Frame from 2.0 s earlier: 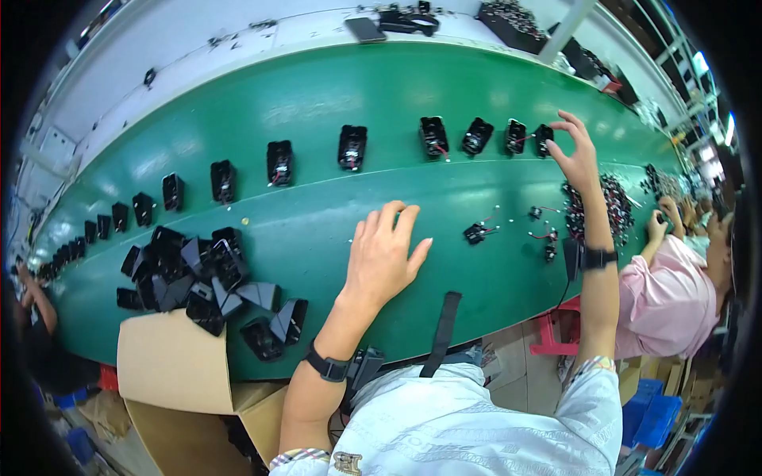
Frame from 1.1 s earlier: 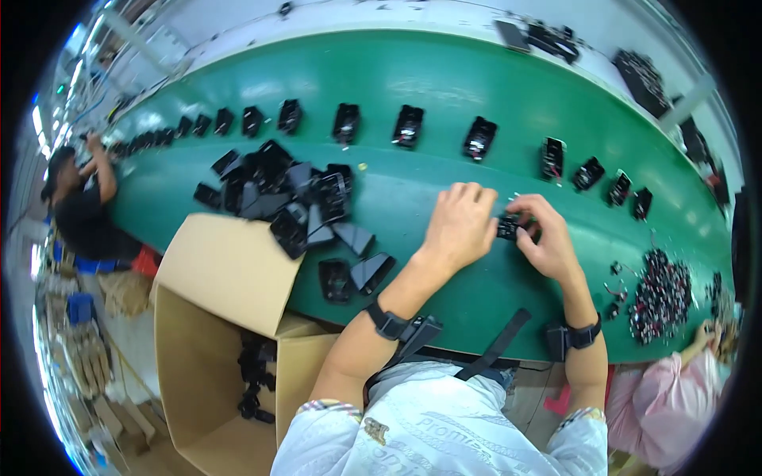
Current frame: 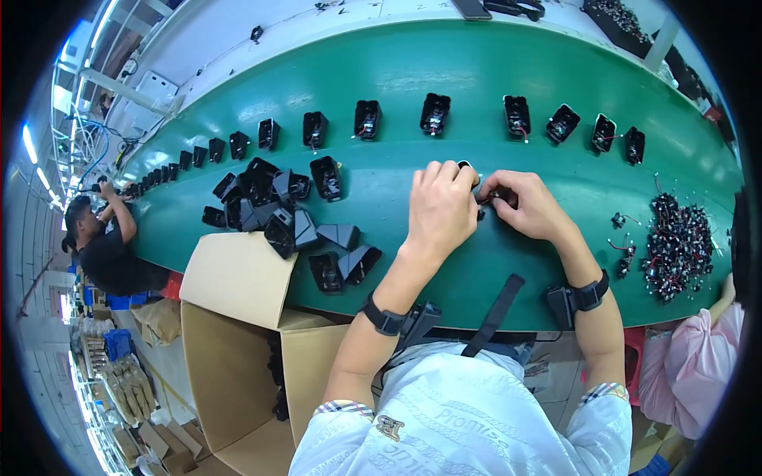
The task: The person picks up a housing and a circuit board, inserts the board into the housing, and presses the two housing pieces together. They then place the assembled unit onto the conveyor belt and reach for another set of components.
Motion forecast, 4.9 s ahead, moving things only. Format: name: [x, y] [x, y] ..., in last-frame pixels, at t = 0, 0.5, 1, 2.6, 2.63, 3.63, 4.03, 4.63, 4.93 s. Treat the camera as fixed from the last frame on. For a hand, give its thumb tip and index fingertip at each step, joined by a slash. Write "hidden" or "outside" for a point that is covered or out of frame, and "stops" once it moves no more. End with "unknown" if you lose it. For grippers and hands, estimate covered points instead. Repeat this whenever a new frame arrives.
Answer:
black plastic housing: [468, 178] [463, 187] [470, 190] [479, 192] [482, 192] [499, 181] [495, 178] [486, 171] [486, 178]
small circuit board with wire: [495, 196] [502, 180] [496, 169] [498, 186] [497, 186] [501, 185] [500, 186] hidden hidden
left hand: [466, 188]/[469, 181] [475, 178]/[471, 159] [497, 185]/[489, 177] [485, 208]/[483, 152] [488, 209]/[484, 153] [478, 163]/[506, 158] [478, 161]/[502, 159] [481, 158]/[479, 164] [485, 158]/[477, 176]
right hand: [494, 203]/[484, 185] [505, 203]/[492, 174] [510, 177]/[504, 155] [508, 183]/[509, 174] [508, 185]/[509, 176] [507, 193]/[519, 188] [507, 193]/[517, 185] [499, 200]/[508, 169] [502, 202]/[502, 172]

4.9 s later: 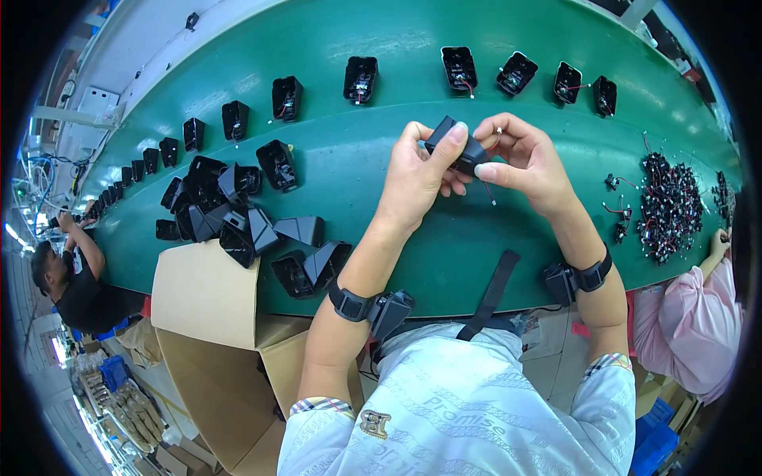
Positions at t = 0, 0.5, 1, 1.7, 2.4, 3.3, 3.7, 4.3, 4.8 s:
black plastic housing: [458, 146] [466, 154] [643, 98] [630, 102] stops
black plastic housing: [293, 274] [293, 274] [293, 274] [293, 274] [293, 274] [380, 238] [404, 178] [459, 162] [482, 166]
black plastic housing: [327, 262] [327, 262] [327, 262] [327, 262] [327, 262] [417, 219] [412, 195] stops
small circuit board with wire: hidden hidden [481, 191] [481, 191] hidden [478, 187] [491, 186] [517, 151] [520, 169]
left hand: [455, 121]/[445, 143] [449, 123]/[468, 129] [496, 181]/[483, 141] [496, 193]/[493, 164] [464, 168]/[454, 142] [401, 246]/[362, 212] [440, 189]/[391, 138] [486, 182]/[461, 109] [502, 199]/[469, 110]
right hand: [480, 174]/[477, 136] [484, 196]/[483, 153] [637, 111]/[644, 96] [634, 126]/[632, 108] [477, 216]/[478, 175] [480, 191]/[462, 171] [475, 197]/[477, 166] [513, 167]/[513, 149] [521, 178]/[521, 156]

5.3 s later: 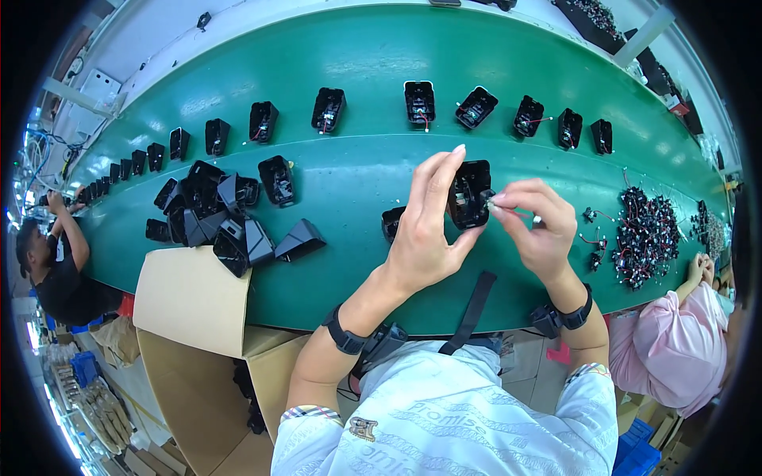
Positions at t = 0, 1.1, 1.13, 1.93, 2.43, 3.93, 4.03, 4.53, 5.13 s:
black plastic housing: [469, 194] [477, 209] [476, 207] [463, 198] [488, 218] [485, 213] [487, 215] [486, 219] [539, 204]
small circuit board with wire: [487, 200] [476, 222] [475, 221] [460, 206] [479, 226] hidden hidden hidden hidden
left hand: [479, 230]/[460, 147] [487, 247]/[477, 158] [487, 244]/[476, 156] [461, 222]/[463, 169] [493, 255]/[478, 177] [483, 234]/[482, 190] [486, 238]/[484, 193] [480, 242]/[483, 194] [469, 216]/[470, 178]
right hand: [492, 212]/[496, 202] [487, 230]/[480, 214] [489, 231]/[480, 215] [470, 242]/[467, 213] [487, 259]/[491, 222] [520, 213]/[490, 203] [523, 212]/[491, 207] [523, 211]/[479, 205] [572, 225]/[528, 196]

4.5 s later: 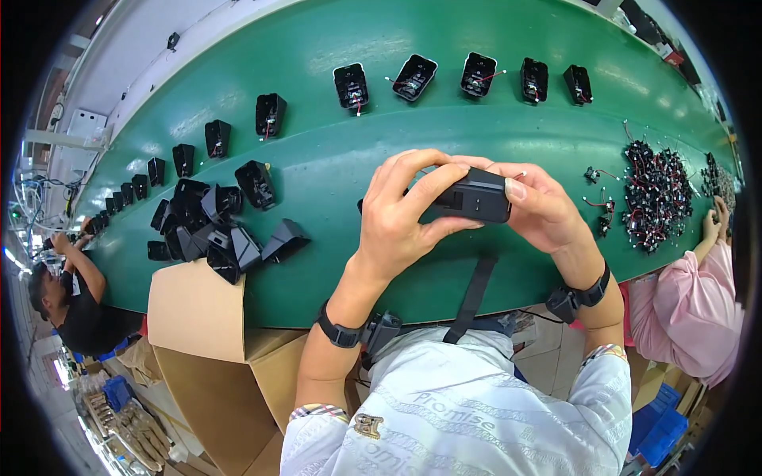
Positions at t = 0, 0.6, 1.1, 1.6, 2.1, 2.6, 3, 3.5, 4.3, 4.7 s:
black plastic housing: [470, 194] [527, 169] [606, 83] [608, 89] [596, 83] stops
black plastic housing: [361, 206] [361, 206] [361, 206] [361, 206] [361, 206] [410, 192] [413, 178] [410, 190] [397, 168] [401, 175]
small circuit board with wire: [592, 175] [592, 175] [592, 175] [592, 175] [592, 175] [578, 171] [566, 177] [456, 168] [404, 160] [404, 161]
left hand: [470, 219]/[462, 167] [453, 193]/[444, 151] [457, 195]/[463, 190] [460, 200]/[468, 196] [408, 206]/[393, 163] [416, 208]/[397, 173] [410, 157]/[426, 142] [418, 174]/[425, 138] [440, 192]/[403, 136] [439, 194]/[412, 140]
right hand: [509, 181]/[460, 180] [569, 191]/[516, 162] [600, 114]/[609, 103] [609, 112]/[608, 99] [629, 146]/[628, 138] [589, 179]/[589, 162] [567, 174]/[566, 163] [490, 163]/[485, 142] [441, 161]/[435, 139] [445, 164]/[442, 148]

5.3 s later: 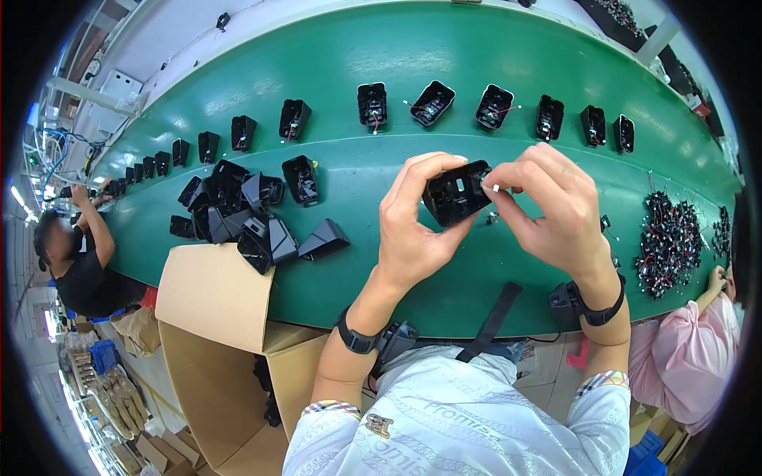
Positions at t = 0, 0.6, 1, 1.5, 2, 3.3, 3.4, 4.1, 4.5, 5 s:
black plastic housing: [458, 194] [453, 199] [461, 202] [465, 198] [474, 208] [461, 201] [460, 201] [448, 199] [454, 200] [441, 193]
small circuit board with wire: [485, 187] [476, 187] [483, 188] [486, 194] [473, 208] [474, 201] [473, 200] hidden hidden hidden
left hand: [474, 212]/[461, 163] [479, 223]/[452, 168] [482, 224]/[447, 172] [478, 230]/[456, 169] [485, 238]/[468, 177] [484, 231]/[459, 171] [484, 231]/[459, 169] [397, 168]/[471, 183] [409, 160]/[475, 200] [418, 152]/[460, 192]
right hand: [498, 188]/[497, 181] [493, 189]/[500, 179] [497, 190]/[506, 178] [497, 197]/[504, 189] [483, 206]/[485, 194] [489, 208]/[486, 179] [494, 212]/[488, 179] [482, 219]/[487, 199] [500, 199]/[501, 193] [478, 205]/[477, 193]

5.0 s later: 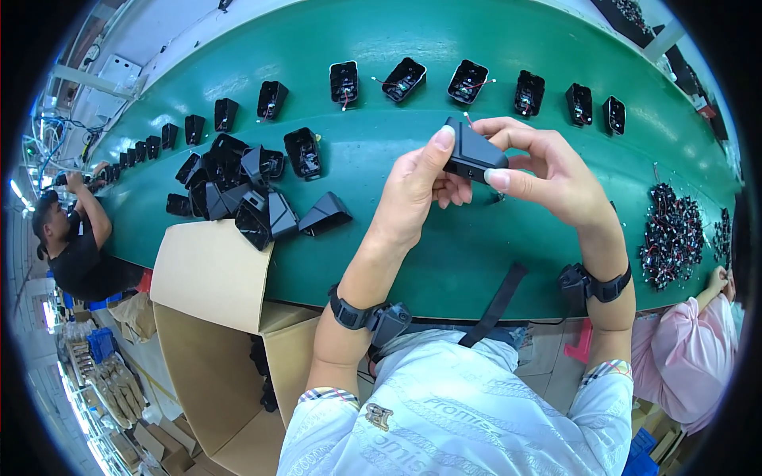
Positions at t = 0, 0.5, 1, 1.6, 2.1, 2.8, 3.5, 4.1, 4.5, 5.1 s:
black plastic housing: [473, 151] [477, 154] [474, 147] [477, 172] [471, 173] [479, 167] [473, 165] [480, 155] [481, 161] [479, 184]
small circuit board with wire: hidden hidden hidden hidden hidden hidden hidden hidden [487, 167] [488, 187]
left hand: [431, 122]/[472, 167] [448, 130]/[469, 167] [479, 143]/[452, 174] [485, 155]/[443, 185] [481, 148]/[434, 181] [505, 218]/[467, 114] [509, 233]/[456, 104] [511, 207]/[445, 106] [491, 188]/[445, 113] [501, 202]/[452, 129]
right hand: [494, 179]/[490, 168] [502, 191]/[482, 175] [496, 178]/[483, 145] [491, 179]/[471, 167] [481, 175]/[475, 175] [511, 164]/[475, 167] [513, 182]/[465, 175] [510, 178]/[463, 157] [482, 193]/[496, 158] [490, 217]/[505, 185]

